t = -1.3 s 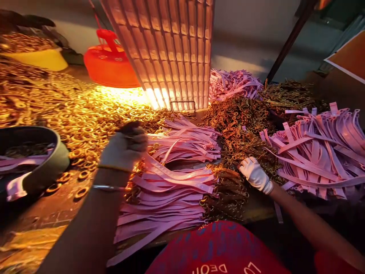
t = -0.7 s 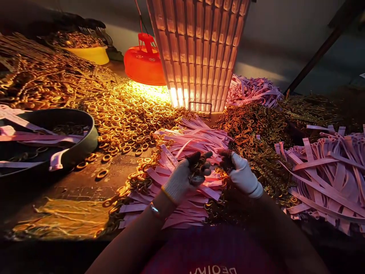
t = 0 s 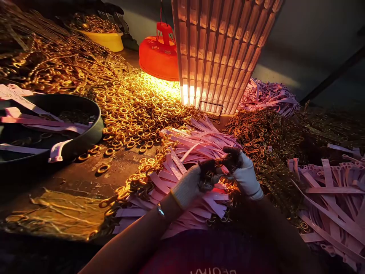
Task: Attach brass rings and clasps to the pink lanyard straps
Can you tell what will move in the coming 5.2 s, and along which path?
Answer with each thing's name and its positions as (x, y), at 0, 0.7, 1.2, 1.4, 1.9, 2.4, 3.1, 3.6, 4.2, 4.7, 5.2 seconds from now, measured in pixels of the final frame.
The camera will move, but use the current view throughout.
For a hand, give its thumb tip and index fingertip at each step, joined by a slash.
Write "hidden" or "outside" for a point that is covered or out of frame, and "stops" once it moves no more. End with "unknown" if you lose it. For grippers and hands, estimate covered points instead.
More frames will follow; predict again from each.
pink lanyard strap: hidden hidden hidden hidden hidden hidden (212, 160) (215, 167) (210, 187) (207, 183) hidden
brass clasp: (224, 161) (227, 162) (223, 170) (223, 171) (228, 182) (225, 188) (218, 183) (216, 191) (219, 197) hidden hidden
left hand: (214, 164)/(218, 166) (207, 164)/(216, 162) (222, 182)/(218, 180) (221, 183)/(216, 179) (233, 138)/(231, 141) (238, 136)/(235, 132) (220, 181)/(213, 188) (217, 197)/(212, 204) (209, 202)/(209, 202) (183, 179)/(178, 177) (226, 194)/(230, 193)
right hand: (223, 160)/(224, 151) (227, 162)/(229, 153) (226, 178)/(221, 163) (228, 183)/(225, 181) (233, 191)/(229, 187) (225, 196)/(227, 185) (223, 190)/(220, 187) (226, 202)/(221, 196) (223, 201)/(225, 199) (266, 196)/(263, 190) (277, 192)/(274, 187)

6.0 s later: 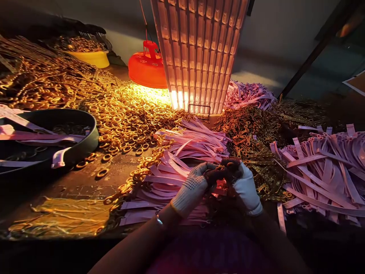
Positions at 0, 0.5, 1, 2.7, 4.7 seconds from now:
brass clasp: (223, 167) (220, 172) (212, 182) (206, 176) hidden
left hand: (221, 169)/(219, 176) (220, 169)/(216, 176) (226, 135)/(225, 136) (213, 186)/(211, 189) (165, 166)/(165, 163)
right hand: (223, 169)/(223, 163) (220, 180)/(224, 179) (216, 185)/(217, 189) (214, 178)/(210, 174) (252, 171)/(248, 165)

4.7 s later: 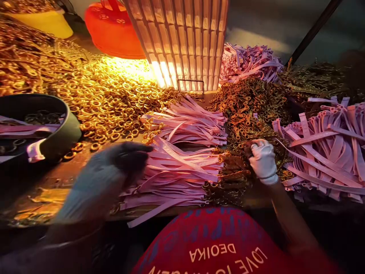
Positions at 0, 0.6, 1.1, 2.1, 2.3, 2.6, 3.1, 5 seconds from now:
brass clasp: hidden (223, 156) (212, 160) (212, 163) (210, 165) (217, 161) (212, 152) hidden
left hand: (150, 155)/(152, 151) (205, 154)/(215, 155) (208, 159)/(209, 169) (219, 131)/(217, 135) unknown
right hand: (251, 153)/(246, 147) (227, 159)/(225, 145) (211, 171)/(206, 151) (215, 165)/(213, 161) (212, 169)/(211, 165) (221, 167)/(215, 157) (221, 159)/(217, 161) (266, 144)/(263, 142)

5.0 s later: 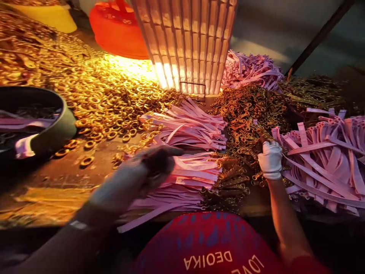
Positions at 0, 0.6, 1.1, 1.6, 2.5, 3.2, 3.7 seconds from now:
pink lanyard strap: hidden hidden hidden hidden hidden (195, 122) (197, 138)
brass clasp: hidden (208, 162) (214, 158) (213, 165) (214, 162) (205, 151) (207, 163)
left hand: (175, 151)/(189, 157) (209, 158)/(210, 166) (211, 166)/(208, 177) (215, 170)/(211, 180) unknown
right hand: (264, 151)/(262, 148) (205, 172)/(200, 156) (213, 166)/(209, 148) (215, 178)/(214, 170) (219, 169)/(213, 165) (216, 163)/(209, 160) (217, 173)/(212, 169)

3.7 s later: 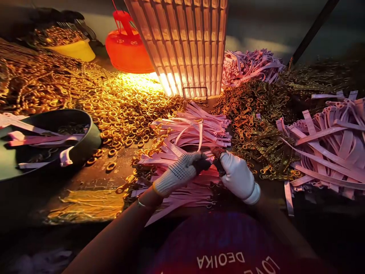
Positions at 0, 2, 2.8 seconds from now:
right hand: (224, 167)/(219, 163) (215, 163)/(207, 148) (229, 166)/(224, 160)

